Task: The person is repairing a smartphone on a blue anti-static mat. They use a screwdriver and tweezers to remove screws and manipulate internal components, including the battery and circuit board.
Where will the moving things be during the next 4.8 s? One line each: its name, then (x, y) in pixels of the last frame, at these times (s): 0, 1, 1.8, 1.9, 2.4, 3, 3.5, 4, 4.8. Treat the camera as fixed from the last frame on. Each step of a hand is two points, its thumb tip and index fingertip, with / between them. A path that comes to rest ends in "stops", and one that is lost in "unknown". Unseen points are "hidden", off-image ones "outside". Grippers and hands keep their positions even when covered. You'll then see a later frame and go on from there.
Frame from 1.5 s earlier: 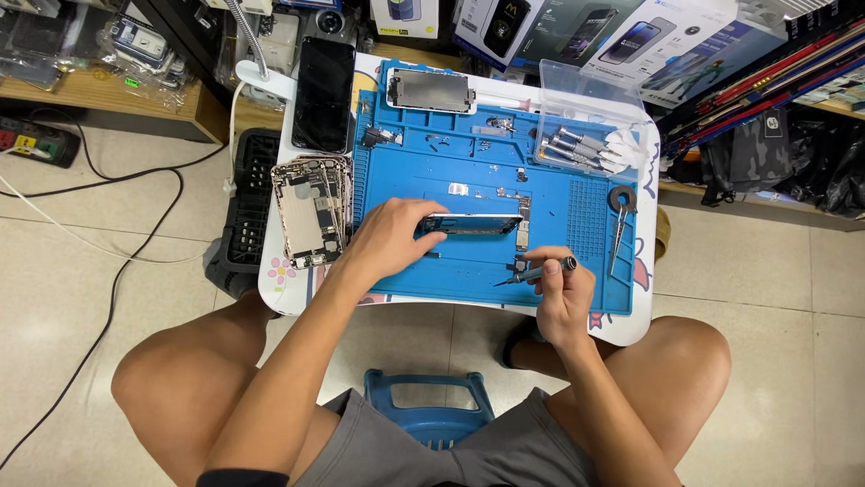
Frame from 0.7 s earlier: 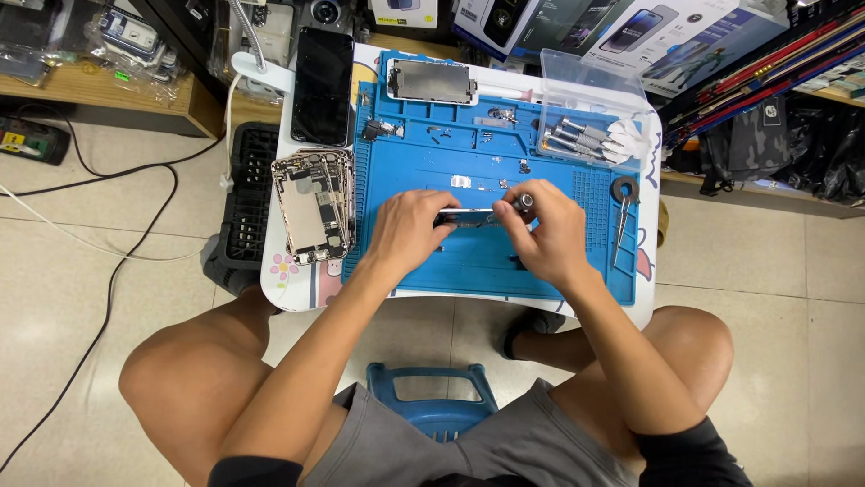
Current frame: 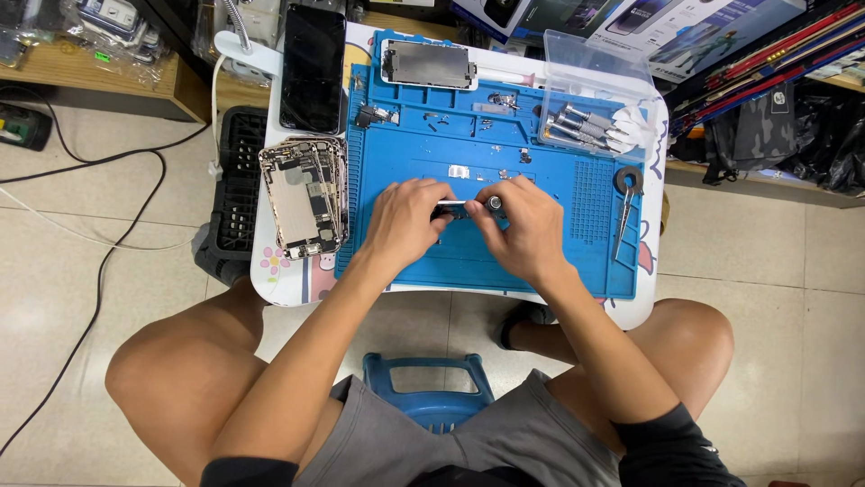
light blue precision screwdriver: (493, 204) (490, 206) (488, 205) (487, 205) (486, 205) (475, 203) hidden hidden hidden
left hand: (444, 218)/(450, 207) (429, 222)/(453, 198) (422, 225)/(446, 198) (427, 225)/(448, 197) (439, 218)/(452, 197) stops
right hand: (472, 201)/(480, 206) (471, 199)/(476, 206) (468, 199)/(474, 205) (468, 200)/(474, 204) (466, 201)/(475, 204) (471, 196)/(469, 197) (466, 190)/(465, 189) stops

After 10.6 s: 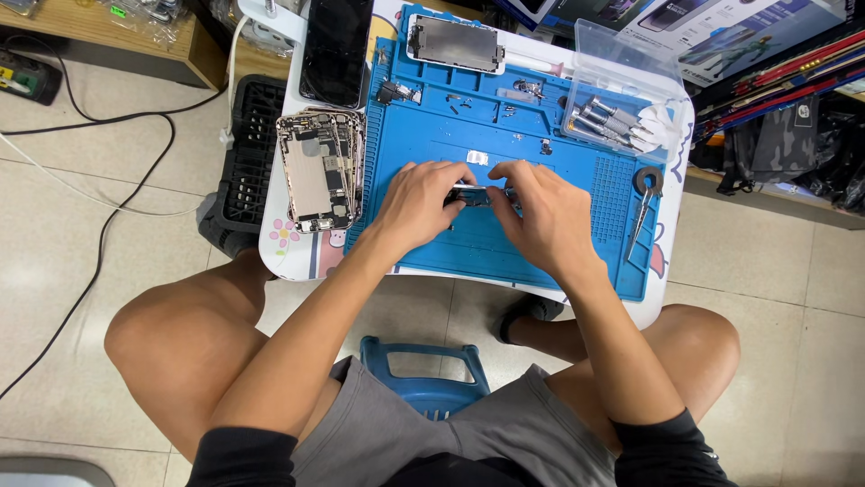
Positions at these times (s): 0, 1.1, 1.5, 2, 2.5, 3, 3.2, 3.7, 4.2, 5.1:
light blue precision screwdriver: hidden (500, 202) (500, 212) (498, 207) (499, 209) (513, 207) (516, 204) (513, 190) (504, 190) (495, 191)
left hand: (459, 203)/(471, 183) (459, 206)/(470, 186) (459, 205)/(469, 185) (461, 208)/(471, 186) (461, 210)/(470, 184) (457, 210)/(473, 183) (452, 208)/(474, 183) (447, 206)/(470, 179) (444, 204)/(468, 175) (439, 201)/(463, 178)
right hand: (491, 185)/(495, 177) (486, 194)/(502, 204) (491, 206)/(495, 207) (488, 203)/(494, 205) (488, 203)/(494, 206) (498, 204)/(506, 204) (498, 201)/(505, 201) (495, 184)/(495, 193) (482, 187)/(484, 192) (475, 185)/(478, 189)

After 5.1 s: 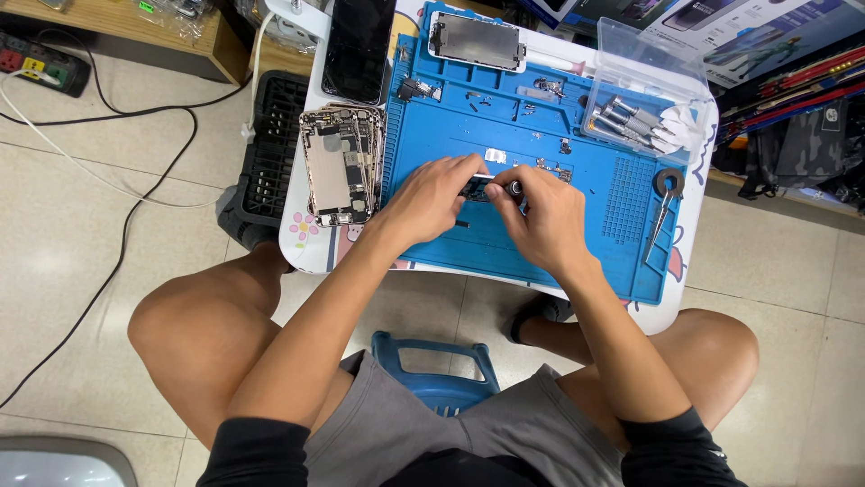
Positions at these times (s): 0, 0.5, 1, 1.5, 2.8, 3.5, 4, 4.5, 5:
left hand: (456, 199)/(481, 176) (459, 194)/(482, 178) (458, 192)/(486, 163) (456, 193)/(487, 157) (458, 195)/(483, 167) (460, 192)/(480, 165) (461, 193)/(479, 171) (457, 195)/(481, 173) (455, 199)/(477, 182)
right hand: (493, 183)/(496, 187) (494, 176)/(491, 167) (487, 178)/(479, 166) (490, 181)/(479, 166) (491, 177)/(483, 159) (483, 170)/(477, 163) (479, 179)/(476, 167) (492, 186)/(491, 171) (490, 193)/(502, 191)

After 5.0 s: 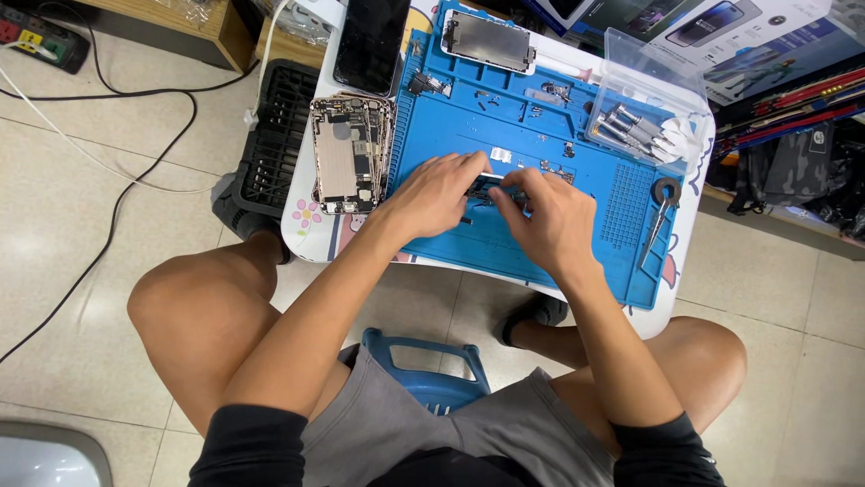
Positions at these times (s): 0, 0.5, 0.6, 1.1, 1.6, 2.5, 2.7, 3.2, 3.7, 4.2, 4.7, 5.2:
white-edged phone screen assembly: (491, 188) (491, 189) (491, 190) (498, 189) (500, 188) (519, 188) stops
light blue precision screwdriver: (518, 198) (514, 202) (513, 203) (514, 206) (527, 200) (699, 199) (746, 211) (702, 229) (686, 236) (668, 228) hidden hidden
metal tweezers: (653, 233) (653, 233) (653, 233) (653, 233) (653, 233) (653, 233) (653, 233) (653, 233) (653, 233) (653, 233) (658, 223) (664, 217)
left hand: (460, 194)/(483, 178) (468, 200)/(484, 175) (469, 201)/(485, 175) (469, 201)/(488, 173) (469, 200)/(486, 172) (470, 186)/(490, 172) (472, 183)/(490, 169) (485, 189)/(500, 172) (485, 182)/(495, 179) (487, 180)/(496, 176) (492, 186)/(500, 171) (485, 186)/(489, 179)
right hand: (496, 188)/(508, 187) (499, 196)/(505, 195) (500, 202)/(503, 198) (501, 203)/(500, 198) (512, 198)/(511, 196) (707, 204)/(701, 191) (751, 224)/(751, 199) (684, 238)/(696, 220) (678, 230)/(684, 223) (652, 232)/(667, 216) (645, 235)/(657, 226) (646, 237)/(652, 218)

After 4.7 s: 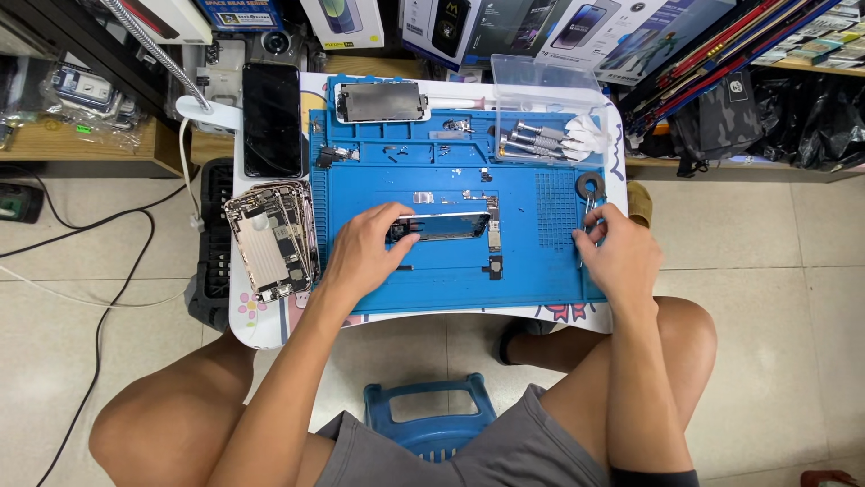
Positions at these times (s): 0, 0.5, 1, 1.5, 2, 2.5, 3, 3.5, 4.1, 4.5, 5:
metal tweezers: (589, 219) (592, 212) (597, 207) (535, 244) (466, 263) (457, 259) (454, 259) (451, 259) (452, 260) (531, 239) (600, 206)
left hand: (411, 235)/(415, 219) (407, 236)/(407, 228) stops
right hand: (578, 235)/(587, 223) (578, 238)/(579, 218) (600, 233)/(601, 214) (525, 244)/(524, 239) (446, 262)/(447, 259) (442, 258)/(434, 250) (441, 257)/(433, 250) (440, 256)/(431, 253) (441, 258)/(431, 254) (504, 230)/(499, 229) (582, 198)/(577, 194)

